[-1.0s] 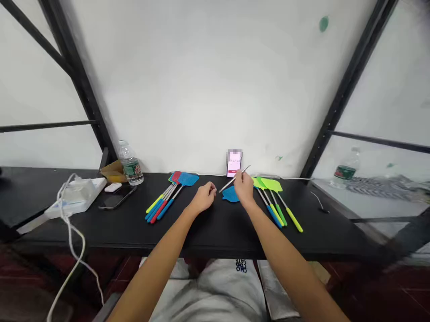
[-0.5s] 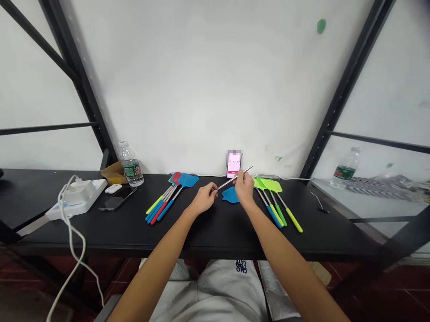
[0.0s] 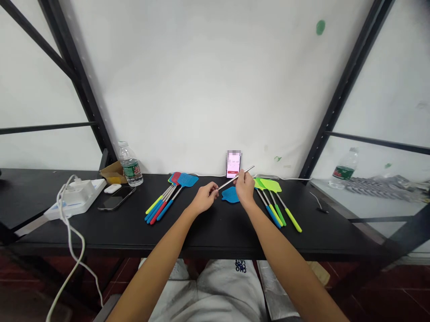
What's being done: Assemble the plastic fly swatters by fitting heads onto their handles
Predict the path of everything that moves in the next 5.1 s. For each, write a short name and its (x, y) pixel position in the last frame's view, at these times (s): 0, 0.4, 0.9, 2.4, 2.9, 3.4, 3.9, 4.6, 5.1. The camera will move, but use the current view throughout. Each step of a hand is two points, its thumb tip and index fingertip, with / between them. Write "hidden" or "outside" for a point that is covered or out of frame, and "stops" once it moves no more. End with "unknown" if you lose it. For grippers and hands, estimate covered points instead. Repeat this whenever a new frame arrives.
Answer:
blue-grip telescopic swatter handle: (225, 184) (224, 185) (219, 187) (215, 195) (214, 195) (211, 189) (211, 191) stops
blue plastic swatter head: (230, 195) (230, 195) (230, 195) (227, 200) (228, 197) (238, 182) stops
left hand: (217, 191)/(218, 191) (218, 191)/(219, 193) (220, 190)/(219, 196) (219, 205)/(214, 204) (217, 204)/(213, 205) (212, 190)/(209, 197) (214, 192)/(210, 199) stops
right hand: (243, 169)/(236, 178) (239, 171)/(233, 180) (226, 176)/(225, 187) (223, 197)/(234, 191) (227, 191)/(233, 192) (250, 179)/(247, 183) stops

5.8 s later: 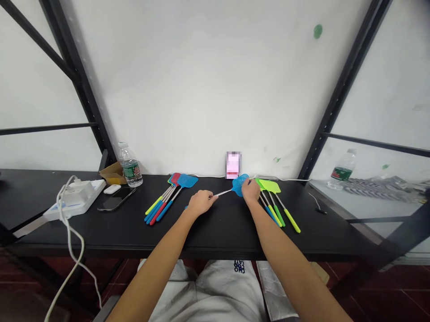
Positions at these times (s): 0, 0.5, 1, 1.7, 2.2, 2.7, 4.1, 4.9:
blue plastic swatter head: (239, 185) (239, 187) (239, 185) (238, 185) (237, 175) (245, 175) (256, 177) (261, 175)
right hand: (248, 179)/(247, 183) (249, 182)/(246, 186) (249, 178)/(247, 182) (247, 179)/(245, 183) (248, 176)/(248, 177) (231, 175)/(234, 185) (238, 175)/(244, 182) (248, 173)/(250, 181)

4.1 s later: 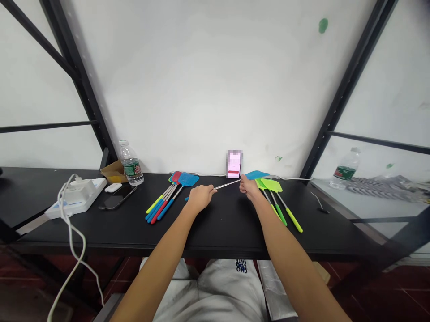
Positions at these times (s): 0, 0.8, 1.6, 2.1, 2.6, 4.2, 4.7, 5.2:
blue plastic swatter head: (257, 175) (262, 174) (260, 175) (253, 175) (247, 171) (251, 169) (251, 163) (250, 164)
right hand: (239, 174)/(245, 181) (249, 172)/(251, 180) (249, 174)/(251, 181) unknown

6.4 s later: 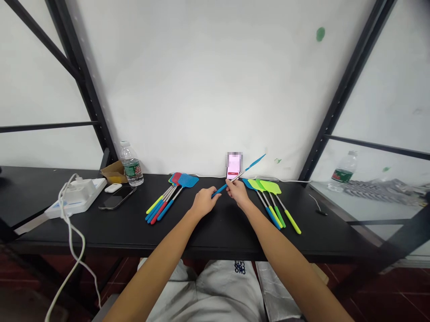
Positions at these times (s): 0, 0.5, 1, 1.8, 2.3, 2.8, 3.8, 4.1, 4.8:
blue-grip telescopic swatter handle: (226, 185) (247, 184) (301, 216) (296, 218) (294, 217) (292, 217) (285, 214) stops
blue plastic swatter head: (256, 162) (270, 152) (280, 189) (275, 187) (275, 187) (272, 186) (267, 185) (267, 185) (272, 186)
blue-grip telescopic swatter handle: (169, 205) (169, 205) (169, 205) (168, 206) (170, 206) (173, 207) (174, 207) (174, 207) (185, 204)
blue plastic swatter head: (188, 181) (188, 181) (188, 181) (189, 181) (192, 182) (198, 184) (199, 184) (199, 184) (207, 186)
left hand: (220, 195)/(217, 197) (213, 187)/(210, 192) (197, 193)/(192, 191) (195, 195)/(187, 192) (196, 195)/(188, 193) (196, 195)/(189, 193) (197, 195)/(190, 193) (197, 195)/(190, 193) (197, 196)/(196, 193)
right hand: (226, 179)/(228, 186) (246, 176)/(247, 185) (288, 205)/(301, 215) (285, 206)/(296, 214) (287, 205)/(294, 213) (286, 206)/(288, 210) (283, 205)/(279, 205) (283, 206)/(278, 205) (292, 201)/(288, 203)

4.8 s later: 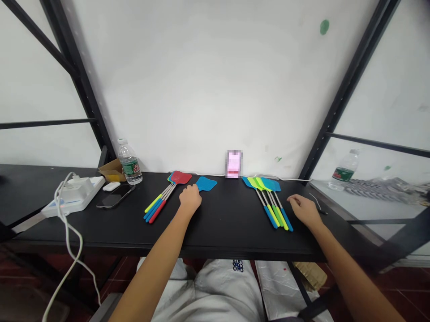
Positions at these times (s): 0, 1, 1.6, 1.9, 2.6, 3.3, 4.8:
blue-grip telescopic swatter handle: (184, 202) (189, 203) (191, 201) (192, 202) (194, 203) (195, 207) (196, 207)
blue plastic swatter head: (206, 184) (210, 185) (214, 181) (216, 181) (220, 185) (225, 189) (227, 189)
left hand: (197, 194)/(195, 191) (203, 193)/(201, 192) (206, 190)/(203, 193) (207, 191)/(206, 196) (213, 194)/(210, 200) (220, 196)/(209, 205) (220, 196)/(210, 205)
right hand: (292, 199)/(288, 201) (218, 189)/(217, 194) (219, 182)/(219, 192) (223, 180)/(223, 188) (231, 179)/(231, 182) (234, 179)/(233, 183) (238, 177)/(237, 184)

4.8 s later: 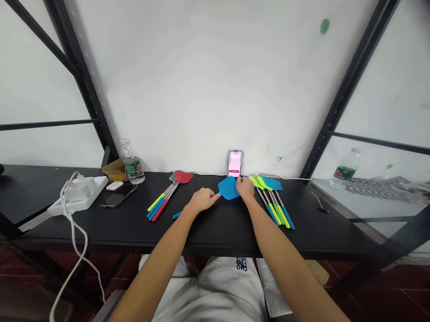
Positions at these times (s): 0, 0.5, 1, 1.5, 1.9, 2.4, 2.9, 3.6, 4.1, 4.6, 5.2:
blue-grip telescopic swatter handle: (198, 206) (198, 205) (198, 205) (198, 205) (198, 205) (197, 205) (197, 205) (197, 205) (197, 205) (199, 203) (217, 190)
right hand: (239, 176)/(237, 182) (239, 175)/(238, 182) (239, 176)/(238, 183) (241, 176)/(239, 182) (245, 176)/(243, 182) (237, 177)/(240, 185) (233, 187)/(240, 184) (216, 184)/(221, 193) (214, 188)/(219, 197) (217, 185)/(220, 194) (237, 170)/(236, 180)

